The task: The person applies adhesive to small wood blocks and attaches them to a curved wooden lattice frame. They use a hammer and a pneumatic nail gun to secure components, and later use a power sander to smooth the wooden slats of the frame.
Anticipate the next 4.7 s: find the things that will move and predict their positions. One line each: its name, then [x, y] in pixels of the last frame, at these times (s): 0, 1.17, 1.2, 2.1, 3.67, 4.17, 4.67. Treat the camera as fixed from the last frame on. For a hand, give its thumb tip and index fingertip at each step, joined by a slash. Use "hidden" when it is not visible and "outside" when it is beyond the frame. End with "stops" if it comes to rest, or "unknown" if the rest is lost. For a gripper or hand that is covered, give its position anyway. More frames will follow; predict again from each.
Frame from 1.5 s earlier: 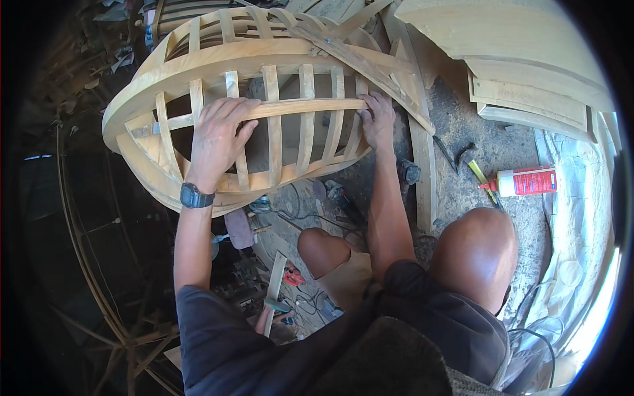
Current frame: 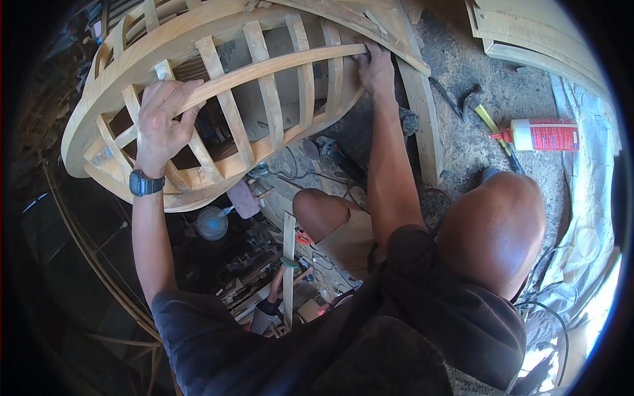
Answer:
curved wooden slat: [253, 71] [241, 82] [241, 80] [247, 80] hidden hidden hidden
left hand: [198, 103]/[200, 81] [199, 106]/[201, 85] [200, 107]/[201, 86] [193, 109]/[200, 86] [252, 180]/[231, 174] [335, 257]/[325, 251] [336, 215]/[321, 199]
right hand: [358, 54]/[362, 39] [359, 56]/[361, 41] [359, 56]/[361, 41] [359, 61]/[363, 42] [362, 27]/[361, 19] [357, 34]/[366, 34] [371, 26]/[373, 23]

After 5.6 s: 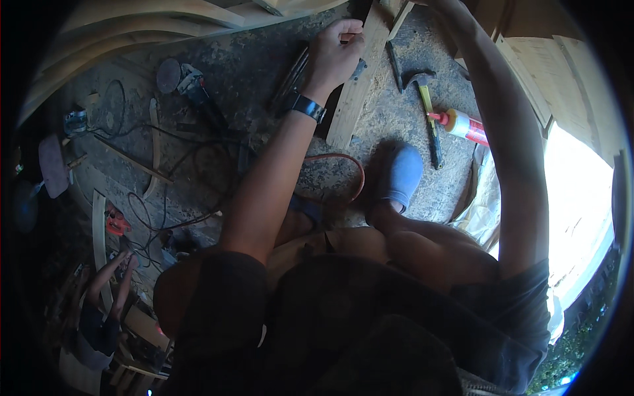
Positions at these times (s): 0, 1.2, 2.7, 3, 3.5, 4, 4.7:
curved wooden slat: hidden hidden outside [117, 50] [204, 21] [123, 43] [100, 69]
left hand: [363, 36]/[359, 25] outside [354, 10]/outside [295, 6]/outside [268, 2]/outside outside outside
right hand: outside outside [347, 41]/[350, 27] [352, 16]/outside [319, 18]/outside [316, 15]/outside [348, 8]/outside

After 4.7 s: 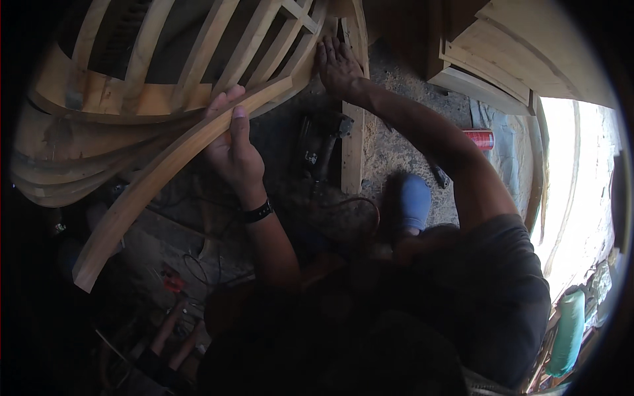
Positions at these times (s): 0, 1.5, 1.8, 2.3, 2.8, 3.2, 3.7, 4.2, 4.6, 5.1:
curved wooden slat: [163, 168] [158, 110] [314, 19] [346, 2] outside outside [344, 12] [321, 23] [325, 15] hidden
left hand: [235, 107]/[223, 91] [279, 78]/[266, 62] [327, 30]/[311, 18] [324, 92]/[315, 76] [362, 57]/[360, 40] [331, 67]/[323, 51] [354, 76]/[351, 65] [324, 51]/[303, 33] [335, 23]/[307, 14] [322, 28]/[319, 23]
right hand: [328, 71]/[319, 42] [338, 72]/[336, 65] [331, 56]/[338, 44] [341, 54]/[350, 46] [359, 45]/[362, 41] [354, 46]/[348, 41] [341, 44]/[349, 43] [332, 43]/[338, 34] [331, 38]/[331, 28] [336, 40]/[334, 33]

